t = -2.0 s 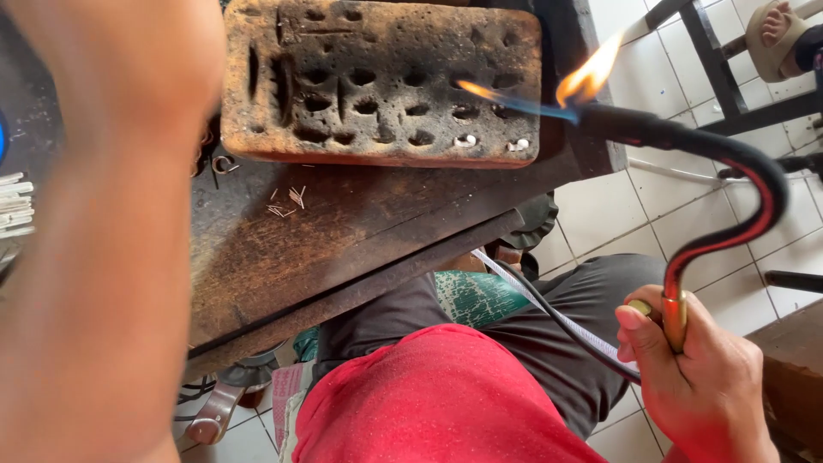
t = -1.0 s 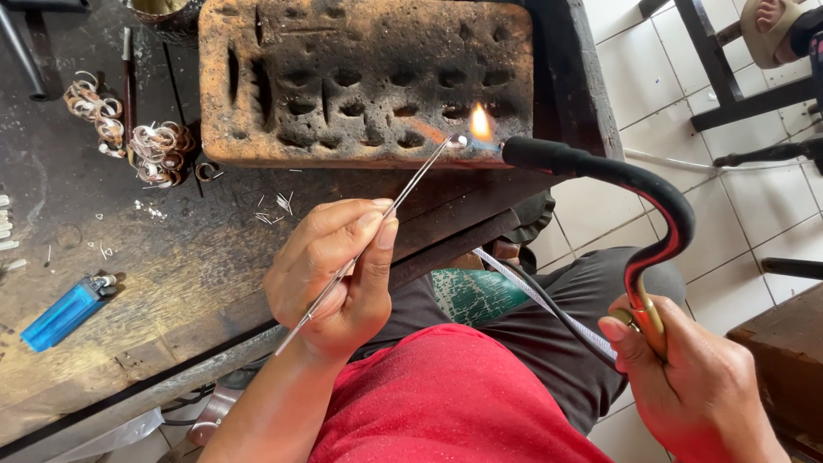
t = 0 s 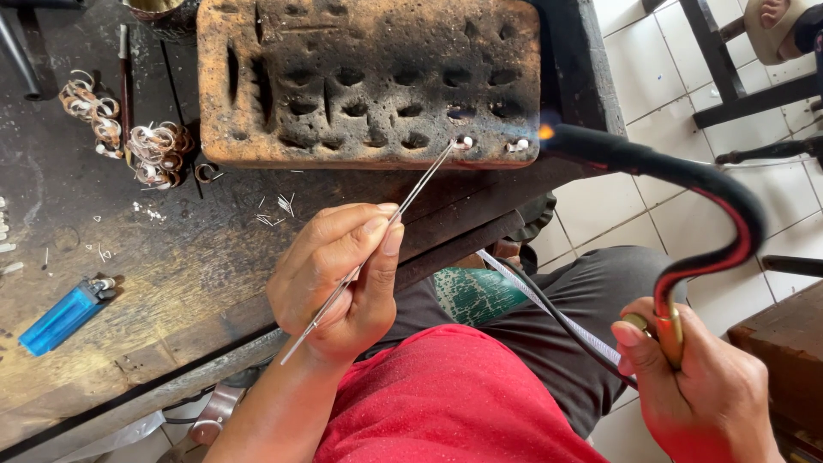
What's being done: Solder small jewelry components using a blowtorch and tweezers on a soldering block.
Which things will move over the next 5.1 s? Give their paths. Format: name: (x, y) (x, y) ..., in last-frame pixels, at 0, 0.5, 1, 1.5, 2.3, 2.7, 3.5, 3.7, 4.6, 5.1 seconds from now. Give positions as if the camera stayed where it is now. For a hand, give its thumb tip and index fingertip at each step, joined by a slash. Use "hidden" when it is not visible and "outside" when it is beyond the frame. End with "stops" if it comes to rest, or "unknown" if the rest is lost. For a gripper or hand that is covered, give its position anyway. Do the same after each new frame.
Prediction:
curved-neck blowtorch: (748, 234) (727, 230) (683, 232) (688, 229) (696, 232) (697, 232) (704, 232) (706, 232) (694, 232) (694, 233)

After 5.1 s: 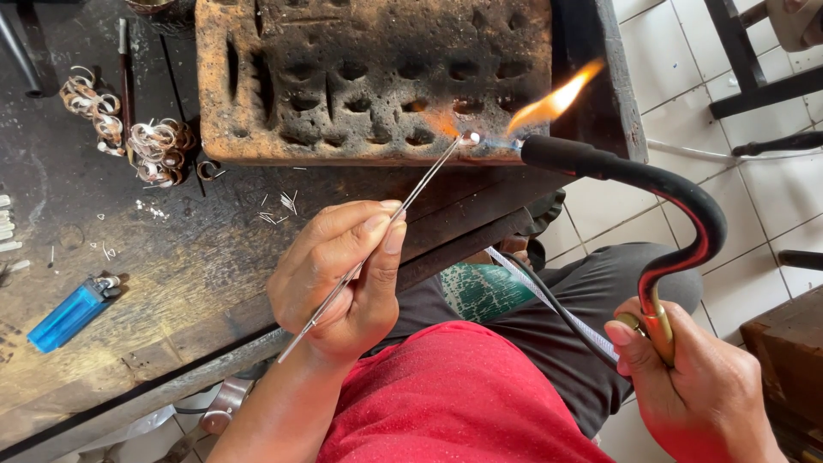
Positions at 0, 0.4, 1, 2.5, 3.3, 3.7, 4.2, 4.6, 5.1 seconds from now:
curved-neck blowtorch: (711, 231) (713, 232) (721, 233) (787, 273) (797, 261) (802, 258) (808, 255) (810, 256) outside
right hand: (623, 329)/(626, 334) (623, 330)/(627, 332) (624, 329)/(628, 335) (651, 314)/(643, 337) (645, 317)/(641, 335) (644, 317)/(639, 339) (645, 317)/(641, 339) (647, 318)/(642, 340) (647, 314)/(643, 330)

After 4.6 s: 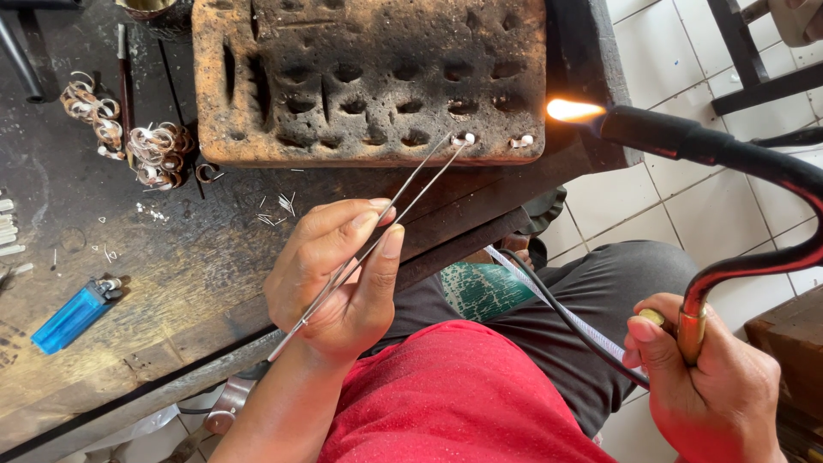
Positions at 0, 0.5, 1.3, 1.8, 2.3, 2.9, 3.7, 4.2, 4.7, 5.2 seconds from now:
curved-neck blowtorch: (808, 253) outside (749, 129) (760, 120) (724, 172) (706, 192) (696, 200) (704, 205) (735, 191) (778, 175)
long steel tweezers: (365, 248) (363, 246) (229, 311) outside outside (102, 304) (127, 226) (162, 225) (46, 206) (332, 99)
small silver jewelry stud: (465, 139) (465, 139) (350, 141) hidden hidden hidden hidden hidden hidden hidden
tiny silver wire pin: hidden hidden hidden hidden hidden (234, 257) (234, 257) (240, 249) (269, 208) hidden
left hand: (393, 234)/(371, 225) (392, 229)/(373, 223) (264, 267)/(238, 266) outside outside (168, 270)/(146, 277) (196, 246)/(191, 243) (215, 250)/(208, 256) (187, 188)/(168, 205) (407, 133)/(374, 147)
right hand: (644, 316)/(640, 338) (645, 312)/(641, 328) (623, 272)/(620, 291) (617, 274)/(608, 294) (620, 272)/(613, 293) (616, 273)/(612, 292) (611, 276)/(607, 304) (614, 282)/(609, 303) (609, 286)/(603, 321) (623, 303)/(618, 317)

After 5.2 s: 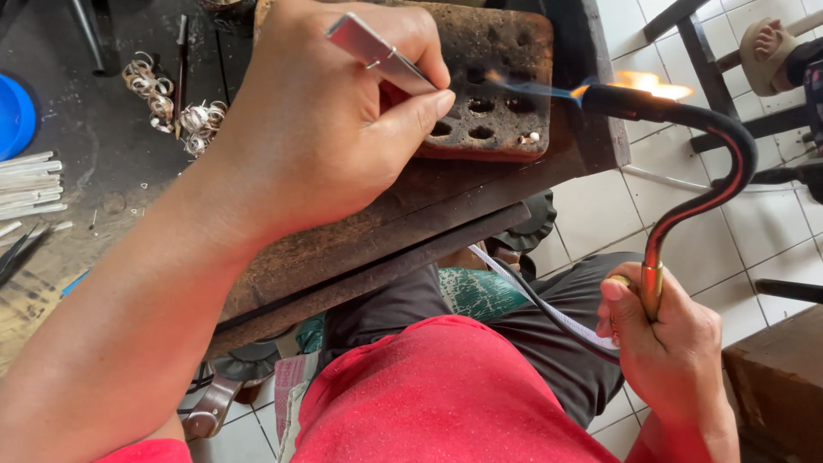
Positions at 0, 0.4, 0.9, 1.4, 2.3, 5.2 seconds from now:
curved-neck blowtorch: (741, 170) (747, 172) (742, 182) (689, 214) (705, 224) (750, 176)
long steel tweezers: (392, 64) (493, 46) (308, 82) (413, 184) (413, 186) hidden
left hand: (447, 99)/(423, 105) (479, 84)/(477, 64) (423, 87)/(409, 100) (434, 177)/(428, 176) (435, 175)/(429, 181) outside/(270, 6)
right hand: (612, 281)/(607, 297) (620, 280)/(614, 296) (631, 285)/(626, 308) (619, 301)/(619, 319) (618, 305)/(619, 325) (636, 287)/(635, 304)

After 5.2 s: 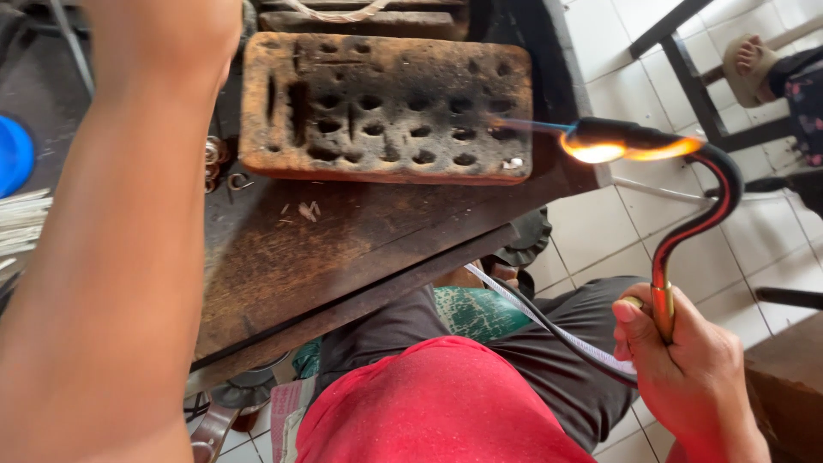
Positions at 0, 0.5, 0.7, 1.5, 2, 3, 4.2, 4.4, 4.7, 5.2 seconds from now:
curved-neck blowtorch: (728, 195) (716, 239) (709, 243) (707, 250) (705, 254) (718, 259) (716, 264) (706, 265) stops
left hand: (254, 28)/(250, 61) (429, 214)/(419, 219) (430, 217)/(422, 223) (433, 216)/(425, 221) (440, 213)/(429, 219) stops
right hand: (626, 307)/(626, 323) (663, 343)/(670, 358) (656, 345)/(662, 357) (644, 347)/(647, 359) (640, 348)/(645, 361) (643, 350)/(645, 357) stops

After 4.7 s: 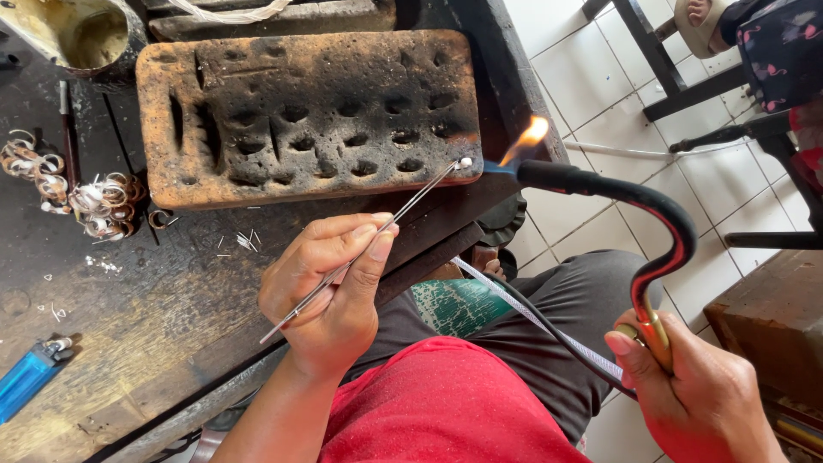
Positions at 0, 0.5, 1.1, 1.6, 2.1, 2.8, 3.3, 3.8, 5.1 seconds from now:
curved-neck blowtorch: (684, 242) (678, 240) (693, 236) (670, 237) (649, 232) (662, 231) (653, 237) (646, 237) (646, 241)
right hand: (622, 343)/(623, 345) (621, 343)/(623, 341) (621, 335)/(623, 346) (622, 340)/(630, 354) (637, 345)/(663, 362) (643, 345)/(658, 346) (637, 346)/(655, 356) (629, 348)/(646, 355) (625, 347)/(648, 365)

